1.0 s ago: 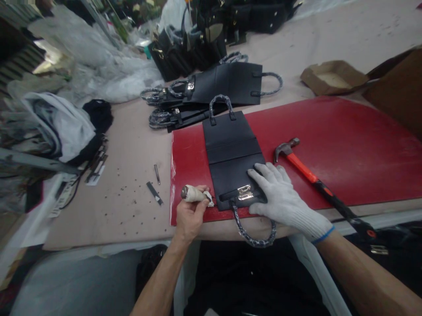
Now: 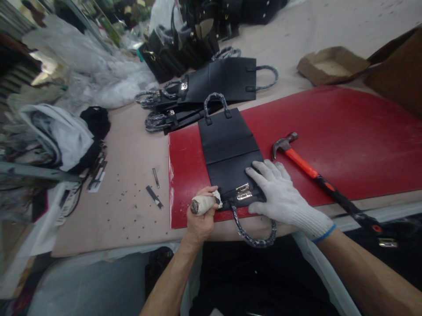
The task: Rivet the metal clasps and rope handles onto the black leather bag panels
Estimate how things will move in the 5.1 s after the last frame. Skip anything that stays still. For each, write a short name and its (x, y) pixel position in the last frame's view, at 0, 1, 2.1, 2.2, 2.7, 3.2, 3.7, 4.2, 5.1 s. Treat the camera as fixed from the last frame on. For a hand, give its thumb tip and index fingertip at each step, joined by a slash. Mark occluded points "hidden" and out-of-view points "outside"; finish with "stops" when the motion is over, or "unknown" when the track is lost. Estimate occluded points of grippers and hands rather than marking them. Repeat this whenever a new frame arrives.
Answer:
claw hammer with orange and black handle: (315, 175) (315, 175) (314, 175) (319, 174) (302, 204) (302, 219) (316, 166) (319, 173) (319, 173)
punch wrapped in white tape: (205, 204) (205, 203) (219, 190) (220, 189) (221, 187) (223, 192) (219, 191) (201, 200) (223, 192)
left hand: (217, 202)/(214, 198) (215, 201)/(214, 197) (222, 199)/(226, 194) (223, 199)/(227, 194) (224, 197)/(227, 193) (224, 199)/(225, 197) (224, 199)/(226, 194) (214, 201)/(212, 195) (236, 193)/(232, 187)
right hand: (251, 203)/(248, 170) (251, 201)/(247, 170) (324, 187)/(324, 174) (328, 188)/(326, 175) (305, 221)/(302, 219) (298, 229)/(307, 235) (295, 188)/(295, 175) (252, 202)/(264, 178) (265, 204)/(259, 190)

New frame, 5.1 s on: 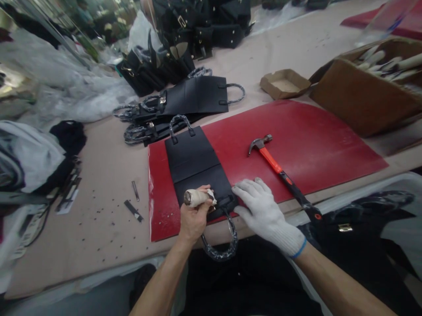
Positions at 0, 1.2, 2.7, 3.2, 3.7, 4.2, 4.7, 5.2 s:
punch wrapped in white tape: (198, 197) (201, 195) (198, 198) (206, 205) (208, 204) (205, 205) (206, 201) (210, 196)
left hand: (210, 196)/(208, 192) (212, 199)/(209, 193) (212, 202)/(208, 195) (217, 207)/(215, 199) (218, 206)/(216, 198) (217, 207)/(214, 199) (218, 204)/(215, 196) (218, 201)/(219, 195)
right hand: (238, 204)/(231, 192) (227, 205)/(226, 190) (235, 211)/(224, 208) (235, 212)/(224, 209) (235, 212)/(224, 207) (236, 212)/(223, 207) (235, 211)/(223, 207) (237, 210)/(227, 206)

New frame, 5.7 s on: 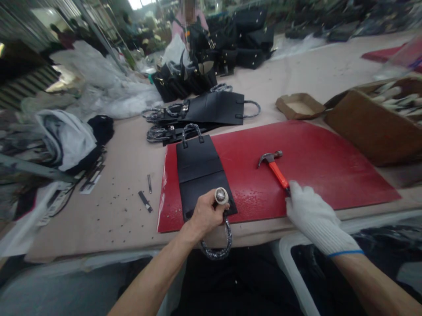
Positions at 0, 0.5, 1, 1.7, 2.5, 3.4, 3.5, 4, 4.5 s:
claw hammer with orange and black handle: (286, 186) (319, 191) (308, 215) (291, 188) (282, 189) stops
punch wrapped in white tape: (221, 197) (224, 194) (224, 193) (227, 195) (134, 180) (117, 208) stops
left hand: (226, 204)/(227, 201) (225, 203)/(227, 205) (226, 204)/(227, 204) (227, 204)/(228, 202) (149, 183)/(144, 187) (193, 213)/(199, 213) (192, 215)/(198, 214) (185, 223)/(194, 225) (196, 216)/(196, 207)
right hand: (290, 196)/(291, 187) (305, 199)/(291, 195) (295, 214)/(287, 214) (291, 191)/(292, 188) (232, 214)/(226, 196) (223, 205)/(222, 207) (221, 206)/(219, 207) (230, 209)/(223, 215) (227, 210)/(226, 188)

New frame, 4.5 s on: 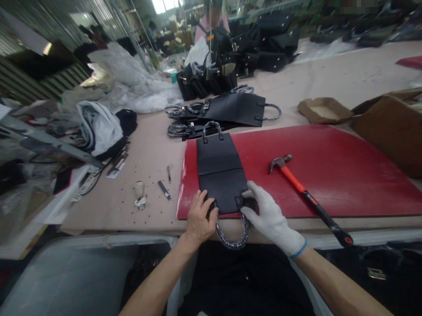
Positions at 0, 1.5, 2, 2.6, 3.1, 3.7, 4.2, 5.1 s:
flat dark steel chisel punch: (164, 190) hidden (173, 190) (185, 199) (191, 194) (216, 194) (216, 194) (222, 193)
right hand: (245, 205)/(246, 183) (243, 206)/(244, 191) (243, 207)/(243, 191) (243, 207)/(244, 191) (243, 206)/(243, 191) (244, 206)/(245, 191) (244, 207)/(245, 192) (301, 200)/(304, 192)

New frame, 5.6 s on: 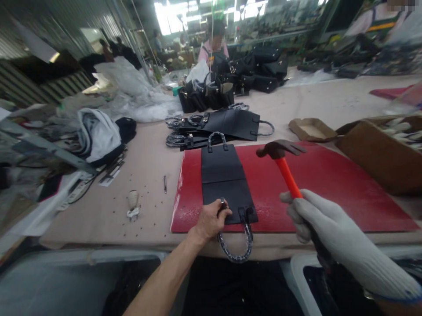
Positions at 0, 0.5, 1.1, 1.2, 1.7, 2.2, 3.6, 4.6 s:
claw hammer with orange and black handle: (298, 197) (339, 202) (299, 204) (296, 204) (296, 206) (296, 206) (291, 206) (363, 205)
flat dark steel chisel punch: (224, 205) (225, 205) (223, 207) (223, 208) (219, 208) (215, 202) (227, 206) (231, 205)
right hand: (288, 199)/(282, 205) (289, 214)/(280, 216) (298, 208)/(301, 210) (293, 206)/(296, 202) (242, 218)/(244, 198) (241, 217)/(244, 198) (295, 215)/(297, 203) (321, 212)/(306, 203)

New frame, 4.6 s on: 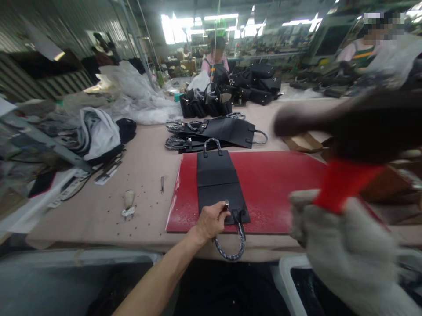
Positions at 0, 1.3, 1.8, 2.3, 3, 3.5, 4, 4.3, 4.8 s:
claw hammer with orange and black handle: (332, 200) (276, 211) stops
flat dark steel chisel punch: (226, 206) (201, 188) (153, 197) (154, 203) stops
thin round steel hole punch: (162, 184) (162, 184) (162, 184) (161, 184) (213, 199) (214, 200) (215, 201) (215, 202) (220, 209)
left hand: (225, 212)/(228, 211) (203, 191)/(206, 190) (154, 200)/(152, 203) (168, 173)/(164, 174) (220, 199)/(216, 199) (217, 200)/(214, 201) (218, 201)/(214, 202) (217, 201)/(215, 202) (222, 211)/(226, 211)
right hand: (301, 206)/(290, 200) (232, 221)/(233, 201) (233, 217)/(234, 200) (232, 218)/(233, 200) (231, 220)/(232, 201) stops

